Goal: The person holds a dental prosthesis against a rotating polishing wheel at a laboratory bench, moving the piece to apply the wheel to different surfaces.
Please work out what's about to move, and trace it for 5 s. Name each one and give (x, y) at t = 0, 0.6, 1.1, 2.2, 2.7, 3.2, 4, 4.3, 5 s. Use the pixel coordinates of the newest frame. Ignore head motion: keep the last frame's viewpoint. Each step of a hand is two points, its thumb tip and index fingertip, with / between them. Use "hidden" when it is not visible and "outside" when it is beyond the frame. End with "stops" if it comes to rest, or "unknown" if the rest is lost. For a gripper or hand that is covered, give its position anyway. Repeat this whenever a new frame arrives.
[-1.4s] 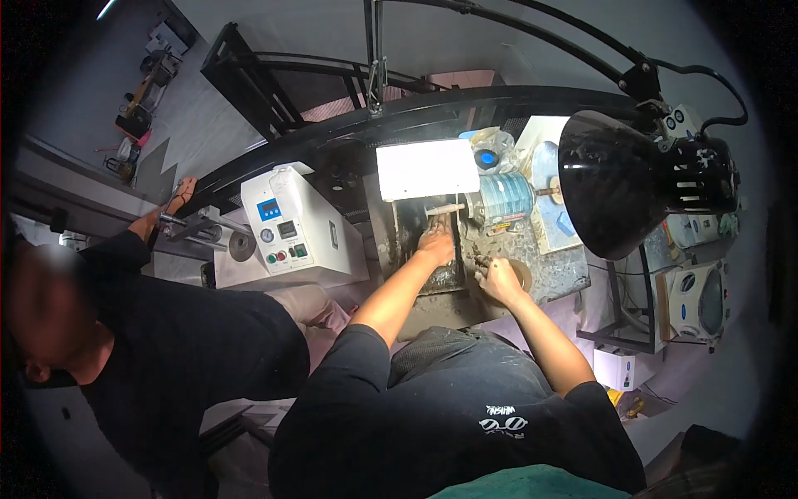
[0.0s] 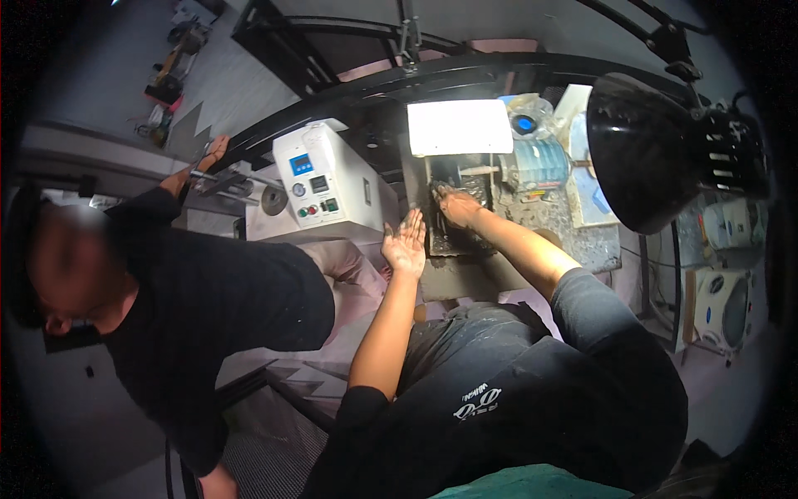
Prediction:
left hand: (385, 219)/(411, 208) (378, 241)/(404, 225) (367, 265)/(394, 250) (364, 253)/(397, 245) (346, 262)/(381, 251) (348, 262)/(384, 249) (356, 252)/(392, 240) (391, 221)/(423, 218) (422, 182)/(442, 182)
right hand: (445, 202)/(439, 191) (466, 206)/(462, 187) (473, 186)/(467, 179) (475, 181)/(463, 168) (455, 182)/(455, 172) (447, 177)/(447, 172) (451, 193)/(451, 182) (479, 207)/(472, 183) (550, 203)/(548, 204)

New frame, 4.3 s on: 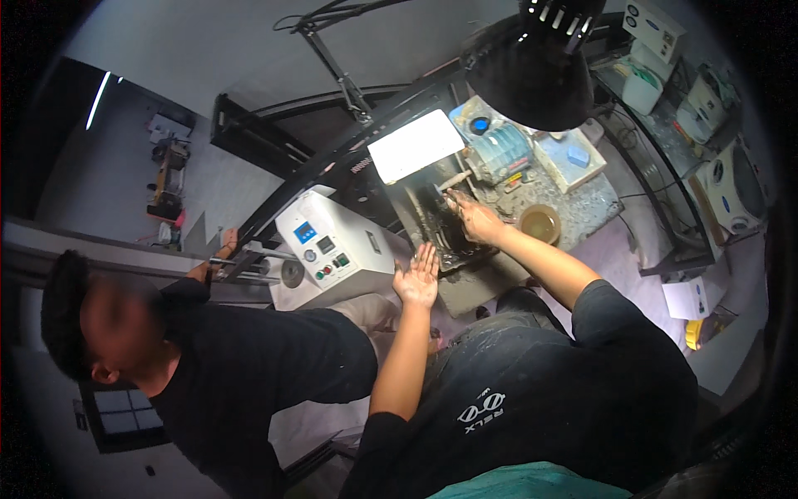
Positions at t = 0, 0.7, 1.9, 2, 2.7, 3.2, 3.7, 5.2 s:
pumice-covered dental prosthesis: (507, 212) (507, 212) (499, 216) (499, 210) (506, 209) (506, 224) (499, 251) (503, 260)
left hand: (396, 254)/(424, 242) (413, 213)/(432, 206) (455, 292)/(458, 277) (458, 286)/(461, 272) (474, 219)/(481, 203) (475, 226)/(479, 210) (468, 248)/(481, 235) (501, 248)/(514, 250)
right hand: (469, 213)/(455, 195) (535, 185)/(535, 187) (488, 207)/(486, 207) (495, 209)/(491, 209) (491, 199)/(483, 204) (491, 207)/(480, 209) (493, 192)/(487, 190) (532, 226)/(529, 218)

